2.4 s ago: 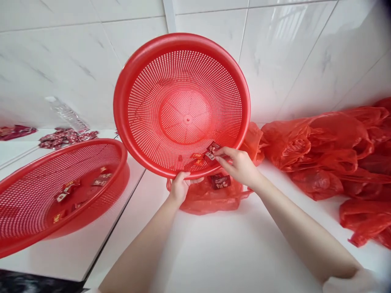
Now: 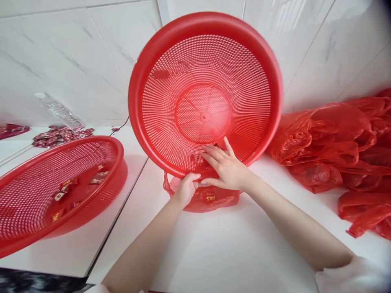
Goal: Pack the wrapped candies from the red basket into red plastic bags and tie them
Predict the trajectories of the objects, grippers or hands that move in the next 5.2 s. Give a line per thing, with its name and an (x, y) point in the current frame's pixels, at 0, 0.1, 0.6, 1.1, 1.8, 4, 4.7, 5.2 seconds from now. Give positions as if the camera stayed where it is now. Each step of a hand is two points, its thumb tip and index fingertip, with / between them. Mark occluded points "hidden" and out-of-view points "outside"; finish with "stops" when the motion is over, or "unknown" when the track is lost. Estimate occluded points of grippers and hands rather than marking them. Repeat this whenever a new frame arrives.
red plastic colander basket: (205, 99) (221, 96) (185, 103) (214, 99) (169, 104) outside (16, 209) (16, 209)
red plastic colander basket: (61, 191) (61, 191) (61, 191) (61, 191) (61, 191) hidden (162, 144) (162, 144)
red plastic bag: (206, 197) (206, 197) (206, 197) (206, 197) (206, 197) (206, 197) (206, 197) (218, 192)
bunch of red wrapped candies: (212, 150) (216, 154) (209, 156) (212, 156) (210, 183) (210, 183) (210, 183) (213, 181)
left hand: (200, 173)/(203, 164) (204, 176)/(208, 168) (192, 167)/(194, 160) (197, 170)/(197, 167) (179, 162)/(184, 158) unknown
right hand: (203, 183)/(199, 155) (203, 187)/(201, 156) (212, 163)/(202, 161) (208, 178)/(207, 157) (211, 173)/(202, 171) (104, 219)/(104, 233) (167, 208)/(155, 194) (244, 155)/(232, 135)

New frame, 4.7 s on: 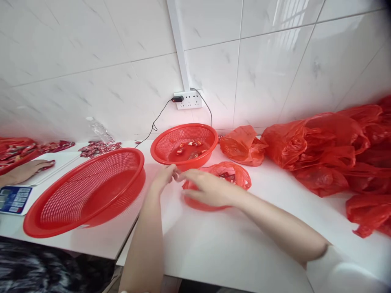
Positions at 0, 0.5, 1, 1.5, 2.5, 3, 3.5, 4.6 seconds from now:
red plastic bag: (219, 184) (220, 180) (225, 163) (217, 166) (213, 169) (227, 160) (227, 159) outside
left hand: (177, 166)/(177, 169) (186, 157)/(185, 159) (225, 150)/(222, 136) (213, 136)/(220, 145) (212, 140)/(216, 156) (201, 136)/(212, 136) (188, 143)/(188, 159) (191, 141)/(192, 141)
right hand: (184, 193)/(175, 184) (244, 158)/(234, 142) (215, 135)/(201, 126) (226, 140)/(221, 140) (223, 140)/(216, 139) (250, 113)/(254, 136) (266, 114)/(270, 131) outside

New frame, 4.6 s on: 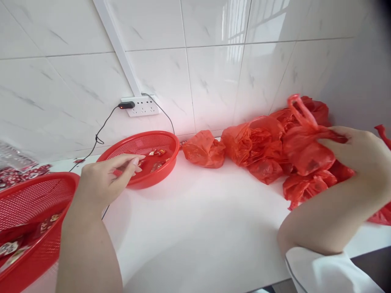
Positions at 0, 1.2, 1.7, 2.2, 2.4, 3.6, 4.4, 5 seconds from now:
red plastic bag: hidden hidden hidden hidden hidden (165, 164) (188, 160) (205, 173)
bundle of empty red plastic bags: (204, 150) (199, 149) (196, 137) (201, 153) (202, 156) (203, 151) (199, 139) (199, 139)
left hand: (137, 161)/(141, 159) (178, 171)/(185, 160) (191, 181)/(192, 177) (184, 170)/(189, 170) (186, 172)/(191, 171) unknown
right hand: (318, 140)/(315, 136) (208, 150)/(204, 147) (219, 127)/(211, 124) unknown

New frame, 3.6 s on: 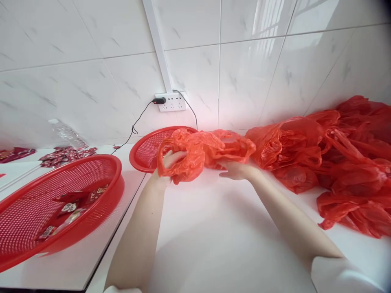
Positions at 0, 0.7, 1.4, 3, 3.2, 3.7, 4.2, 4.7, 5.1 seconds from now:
red plastic bag: (189, 156) (214, 154) (233, 169) (200, 168) (212, 167) (217, 173) (208, 183) (202, 190) (201, 200)
bundle of empty red plastic bags: (227, 147) (226, 138) stops
right hand: (221, 174)/(215, 166) (258, 129)/(260, 124) (239, 139)/(234, 121) (217, 171)/(216, 169) (219, 166)/(211, 165) (245, 142)/(241, 144) (217, 187)/(208, 181) (220, 195)/(206, 177) (201, 188)/(193, 182)

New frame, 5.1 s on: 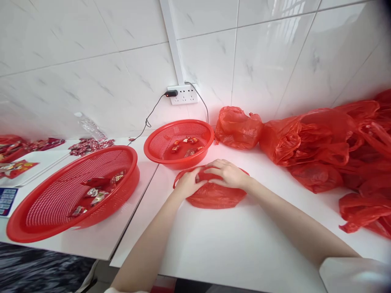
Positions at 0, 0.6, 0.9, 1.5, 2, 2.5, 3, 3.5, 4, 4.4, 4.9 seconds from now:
red plastic colander basket: (180, 143) (179, 141) (188, 132) (204, 124) (198, 131) (198, 129) (192, 128) (199, 131) (193, 126) (186, 127) (188, 126)
bunch of red wrapped candies: (186, 146) (186, 141) (199, 144) (205, 159) (206, 163) (205, 161) (205, 160) (208, 162) (204, 158) (202, 160) (200, 157)
left hand: (208, 181)/(206, 169) (187, 165)/(193, 164) (194, 170)/(194, 170) (200, 173)/(201, 170) (198, 173)/(201, 167) (197, 173)/(201, 166) (196, 172)/(203, 165) (199, 174)/(205, 167) (193, 171)/(198, 167) stops
right hand: (211, 180)/(203, 173) (218, 169)/(214, 157) (220, 167)/(217, 155) (212, 174)/(210, 159) (215, 169)/(210, 168) (233, 156)/(227, 166) (210, 177)/(208, 162) (207, 180)/(208, 167) (210, 175)/(211, 174) (214, 169)/(219, 176) (210, 183)/(214, 183)

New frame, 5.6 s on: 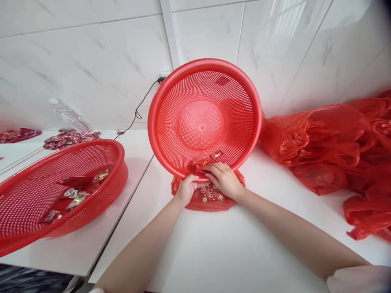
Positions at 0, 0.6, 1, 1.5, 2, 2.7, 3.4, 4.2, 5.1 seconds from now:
red plastic colander basket: (63, 192) (63, 192) (63, 192) (63, 192) (63, 192) (63, 192) (63, 192) (98, 172) (177, 139)
red plastic colander basket: (205, 120) (191, 114) (168, 101) (185, 106) (181, 119) (162, 110) (202, 81) (225, 49) outside
bunch of red wrapped candies: (205, 164) (206, 160) (212, 194) stops
left hand: (200, 176)/(204, 171) (192, 171)/(194, 164) (185, 168)/(187, 158) (189, 168)/(190, 163) (183, 164)/(188, 161) (176, 161)/(178, 161) (144, 157)/(142, 156) (164, 162)/(158, 164) (167, 159)/(179, 166)
right hand: (207, 174)/(203, 169) (216, 161)/(213, 165) (224, 154)/(220, 161) (195, 155)/(194, 146) (207, 157)/(197, 153) (216, 152)/(214, 146) (252, 112)/(248, 116) (271, 103)/(264, 114) (124, 218)/(116, 224)

